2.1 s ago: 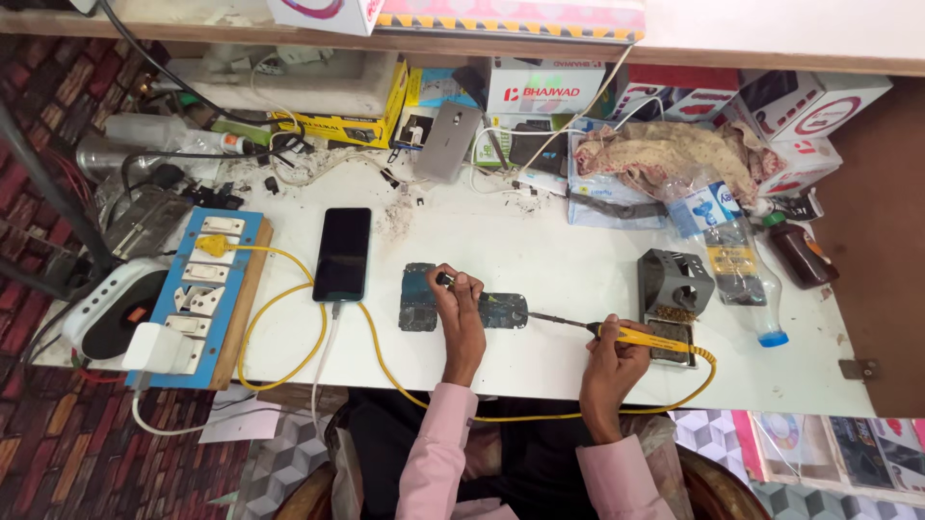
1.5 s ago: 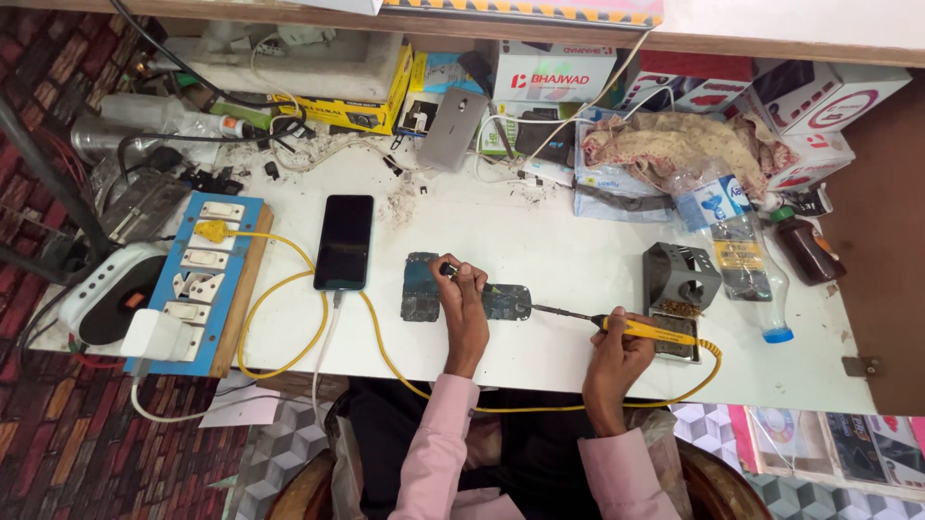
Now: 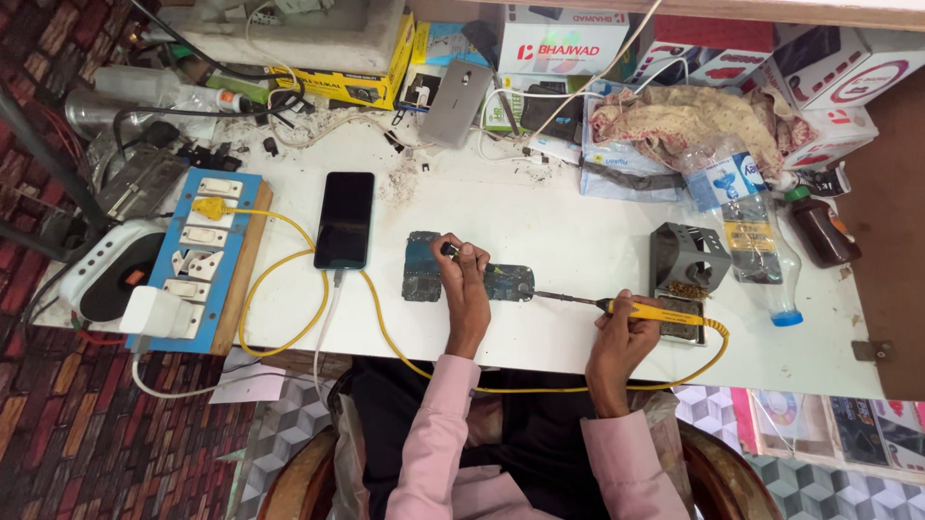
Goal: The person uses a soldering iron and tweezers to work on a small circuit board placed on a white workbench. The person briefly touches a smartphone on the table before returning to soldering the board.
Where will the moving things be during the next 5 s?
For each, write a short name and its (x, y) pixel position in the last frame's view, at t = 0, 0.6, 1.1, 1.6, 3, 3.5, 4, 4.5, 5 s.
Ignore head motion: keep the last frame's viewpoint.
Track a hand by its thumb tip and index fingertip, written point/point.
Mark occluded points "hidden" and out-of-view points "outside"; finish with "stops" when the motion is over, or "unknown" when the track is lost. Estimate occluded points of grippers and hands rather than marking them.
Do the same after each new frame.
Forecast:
yellow soldering iron: (622, 308) (621, 311) (622, 316) (638, 317) (620, 312) stops
black and green screwdriver: (461, 257) (461, 259) (460, 260) (454, 259) (470, 260) (475, 260) (475, 255) (477, 255) (484, 248)
left hand: (465, 244)/(467, 246) (465, 246)/(466, 246) (463, 249)/(464, 249) (460, 247)/(461, 246) (472, 248)/(476, 245) (480, 249)/(482, 245) (476, 243)/(480, 243) (472, 240)/(478, 239) (484, 232)/(488, 231)
right hand: (625, 292)/(620, 303) (627, 294)/(623, 303) (629, 304)/(622, 311) (658, 305)/(650, 311) (628, 299)/(626, 303) stops

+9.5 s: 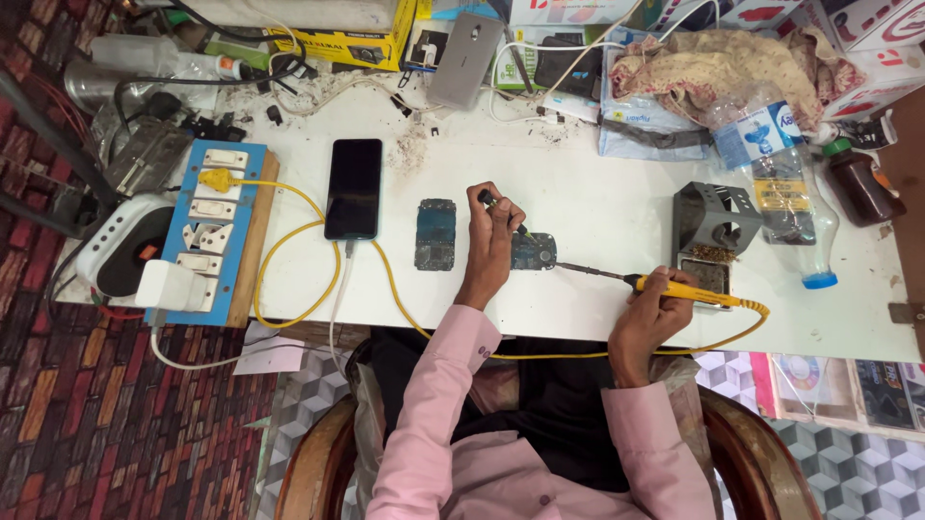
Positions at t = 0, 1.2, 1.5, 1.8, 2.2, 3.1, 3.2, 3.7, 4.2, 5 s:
right hand: (665, 270)/(656, 276) (663, 280)/(655, 284) (686, 272)/(672, 278) (677, 261)/(670, 265) (667, 267)/(656, 275) (665, 262)/(653, 269) (667, 258)/(655, 265) (665, 264)/(653, 272) (668, 267)/(656, 274) (660, 265)/(650, 274)

